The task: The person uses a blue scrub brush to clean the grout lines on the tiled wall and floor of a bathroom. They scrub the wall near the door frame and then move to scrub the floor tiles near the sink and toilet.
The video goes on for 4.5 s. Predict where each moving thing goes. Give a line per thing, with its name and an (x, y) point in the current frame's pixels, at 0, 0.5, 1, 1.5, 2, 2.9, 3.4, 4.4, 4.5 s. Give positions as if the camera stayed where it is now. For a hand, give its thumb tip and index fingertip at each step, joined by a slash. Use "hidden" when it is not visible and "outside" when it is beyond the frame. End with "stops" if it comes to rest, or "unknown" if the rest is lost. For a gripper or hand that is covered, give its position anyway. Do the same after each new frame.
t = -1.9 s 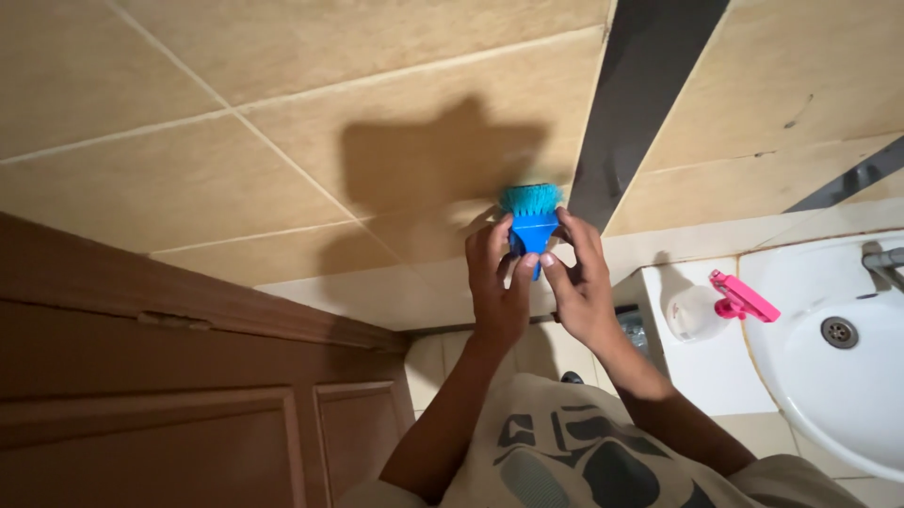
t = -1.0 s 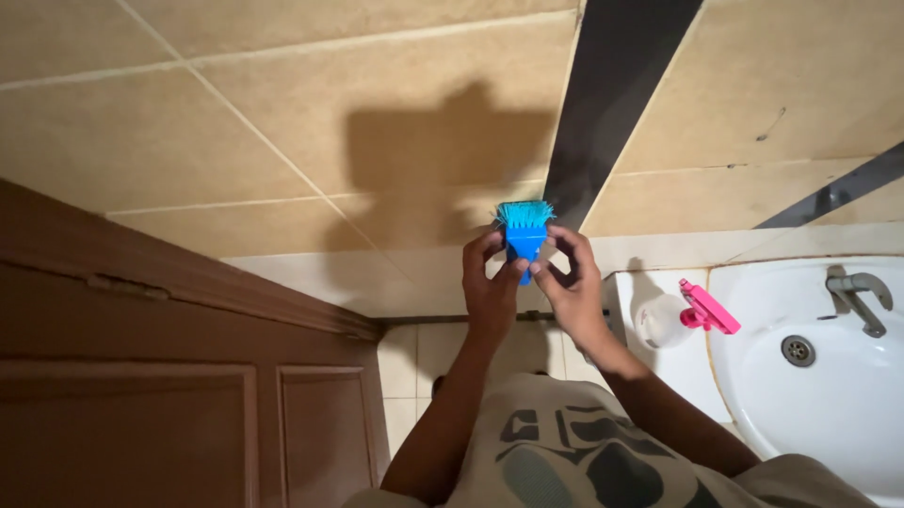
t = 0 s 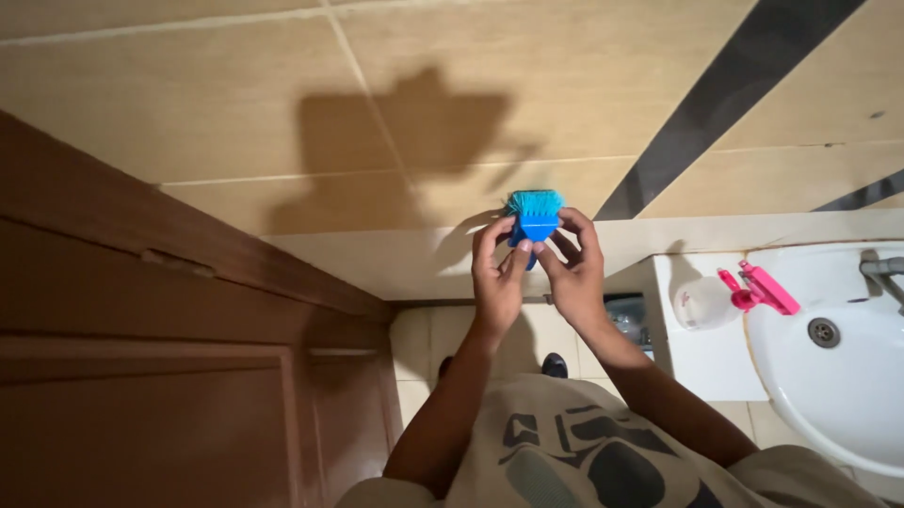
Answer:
blue scrub brush: (537, 223) (504, 220) (484, 220) (440, 222) (441, 222) (528, 219) (568, 216) (538, 218) (526, 218)
left hand: (526, 244)/(511, 219) (506, 255)/(484, 218) (482, 251)/(464, 218) (436, 252)/(418, 220) (437, 250)/(422, 220) (522, 247)/(506, 215) (562, 244)/(541, 213) (531, 244)/(515, 214) (520, 244)/(504, 215)
right hand: (536, 247)/(560, 214) (512, 248)/(530, 215) (488, 251)/(506, 216) (445, 250)/(461, 217) (446, 250)/(462, 216) (535, 245)/(552, 212) (574, 243)/(591, 210) (544, 243)/(559, 210) (533, 244)/(549, 212)

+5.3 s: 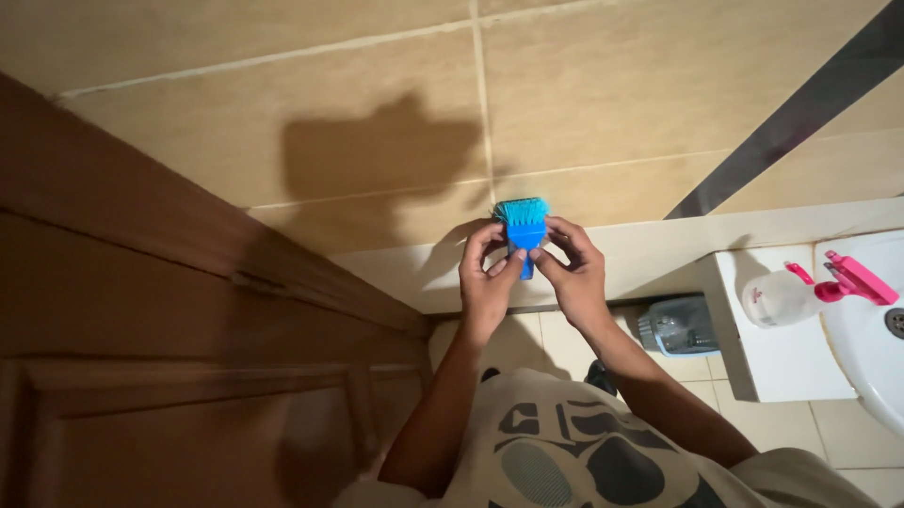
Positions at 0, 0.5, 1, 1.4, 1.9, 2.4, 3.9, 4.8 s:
blue scrub brush: (524, 231) (535, 231) (582, 225) (616, 222) (640, 222) (651, 212) (632, 220) (630, 219)
left hand: (522, 255)/(503, 227) (531, 253)/(514, 226) (577, 248)/(560, 222) (610, 244)/(591, 219) (636, 244)/(615, 220) (644, 231)/(624, 211) (626, 235)/(607, 217) (625, 249)/(602, 217)
right hand: (534, 254)/(546, 221) (545, 253)/(557, 220) (591, 248)/(603, 216) (627, 244)/(640, 212) (653, 244)/(664, 212) (663, 233)/(677, 202) (644, 237)/(658, 209) (643, 243)/(653, 208)

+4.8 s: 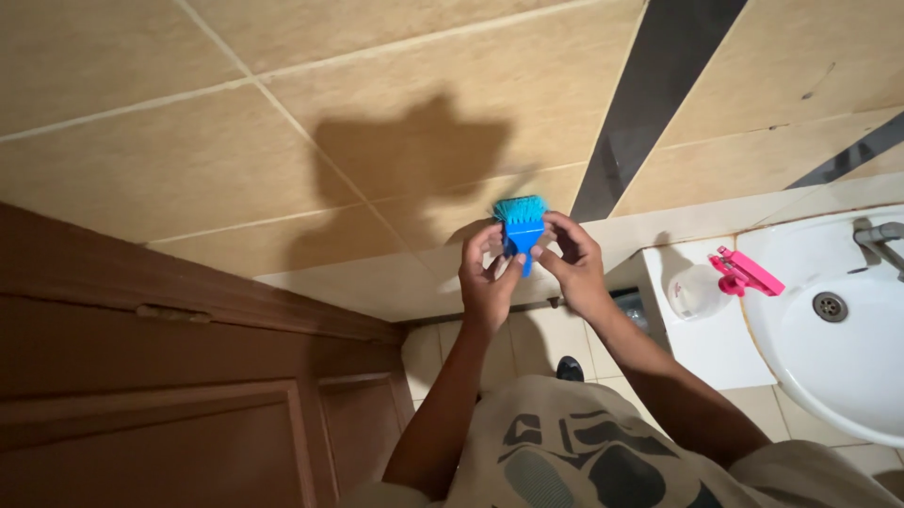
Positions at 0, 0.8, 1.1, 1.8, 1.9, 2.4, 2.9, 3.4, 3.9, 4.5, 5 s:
blue scrub brush: (523, 229) (514, 213) (512, 215) (508, 233) (510, 235) (508, 238) (504, 232) (501, 222) (500, 217) (499, 226) (497, 238)
left hand: (521, 258)/(498, 229) (512, 244)/(489, 211) (510, 245)/(487, 213) (506, 259)/(487, 233) (508, 259)/(489, 234) (506, 261)/(487, 236) (501, 254)/(484, 230) (498, 244)/(479, 219) (495, 237)/(477, 212) (493, 247)/(476, 222) (494, 256)/(478, 234)
right hand: (535, 252)/(542, 218) (527, 235)/(534, 199) (525, 238)/(532, 201) (518, 259)/(527, 222) (520, 260)/(530, 223) (518, 262)/(526, 226) (515, 257)/(523, 219) (512, 248)/(521, 207) (512, 244)/(522, 203) (511, 253)/(520, 213) (508, 261)/(516, 225)

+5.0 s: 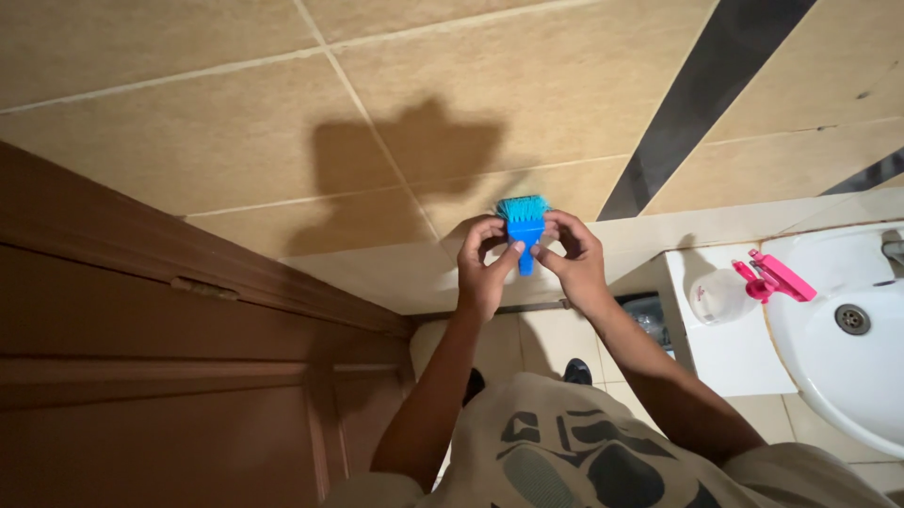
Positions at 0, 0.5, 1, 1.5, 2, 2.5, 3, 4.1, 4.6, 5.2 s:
blue scrub brush: (524, 229) (522, 235) (523, 232) (525, 219) (530, 203) (535, 195) (532, 207) (525, 226) (524, 217) (524, 198)
left hand: (520, 247)/(504, 224) (518, 250)/(504, 230) (518, 249)/(504, 229) (519, 237)/(504, 217) (523, 220)/(506, 197) (527, 219)/(510, 191) (523, 228)/(505, 203) (520, 243)/(506, 223) (517, 235)/(500, 213) (521, 220)/(499, 194)
right hand: (533, 253)/(543, 217) (532, 256)/(541, 223) (533, 253)/(541, 222) (538, 240)/(546, 207) (543, 224)/(554, 191) (545, 223)/(560, 180) (539, 233)/(552, 194) (535, 248)/(545, 215) (534, 239)/(544, 205) (540, 218)/(548, 182)

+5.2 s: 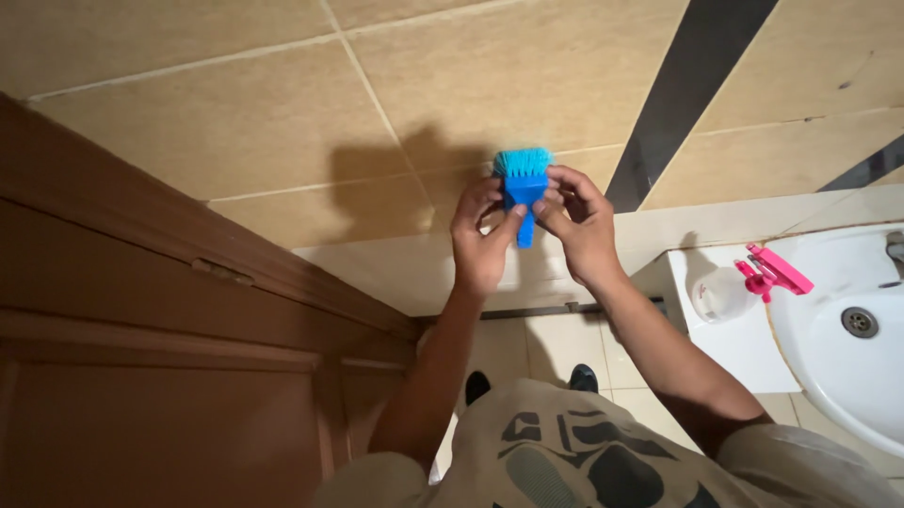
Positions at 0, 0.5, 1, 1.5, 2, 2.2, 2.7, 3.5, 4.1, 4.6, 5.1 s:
blue scrub brush: (524, 188) (546, 172) (556, 192) (569, 203) (575, 213) (575, 212) (580, 195) (564, 174) (544, 194) (542, 208) (540, 213)
left hand: (520, 208)/(500, 184) (540, 198)/(519, 169) (551, 214)/(533, 189) (565, 223)/(547, 202) (571, 232)/(554, 210) (571, 231)/(553, 210) (576, 214)/(559, 193) (559, 204)/(534, 178) (539, 220)/(518, 194) (536, 231)/(520, 206) (534, 235)/(518, 210)
right hand: (538, 207)/(547, 172) (550, 203)/(570, 154) (562, 218)/(578, 177) (575, 228)/(588, 191) (583, 235)/(593, 201) (583, 235)/(593, 201) (587, 221)/(599, 184) (572, 202)/(587, 159) (550, 220)/(564, 180) (547, 232)/(560, 200) (546, 234)/(558, 202)

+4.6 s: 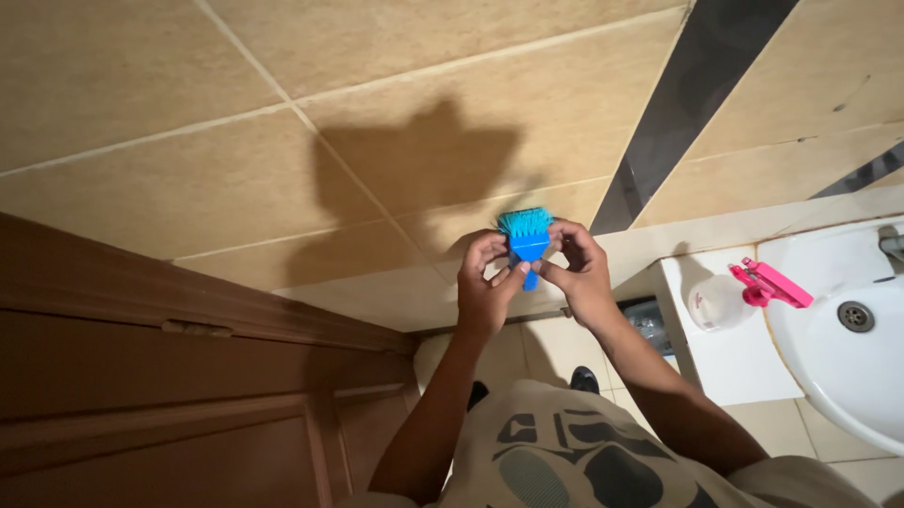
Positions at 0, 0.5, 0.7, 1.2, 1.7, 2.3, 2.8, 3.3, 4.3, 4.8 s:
blue scrub brush: (528, 243) (527, 247) (525, 245) (525, 232) (529, 220) (530, 224) (531, 232) (529, 240) (527, 234) (527, 224)
left hand: (524, 266)/(505, 241) (522, 269)/(504, 244) (522, 267)/(503, 242) (520, 255)/(499, 228) (522, 246)/(500, 215) (523, 251)/(501, 220) (525, 255)/(504, 230) (525, 261)/(505, 238) (520, 255)/(501, 231) (519, 246)/(500, 218)
right hand: (536, 267)/(547, 233) (534, 268)/(545, 235) (534, 267)/(544, 231) (533, 255)/(546, 221) (536, 246)/(552, 209) (539, 251)/(551, 209) (539, 257)/(549, 220) (538, 264)/(547, 229) (535, 259)/(546, 223) (535, 246)/(548, 212)

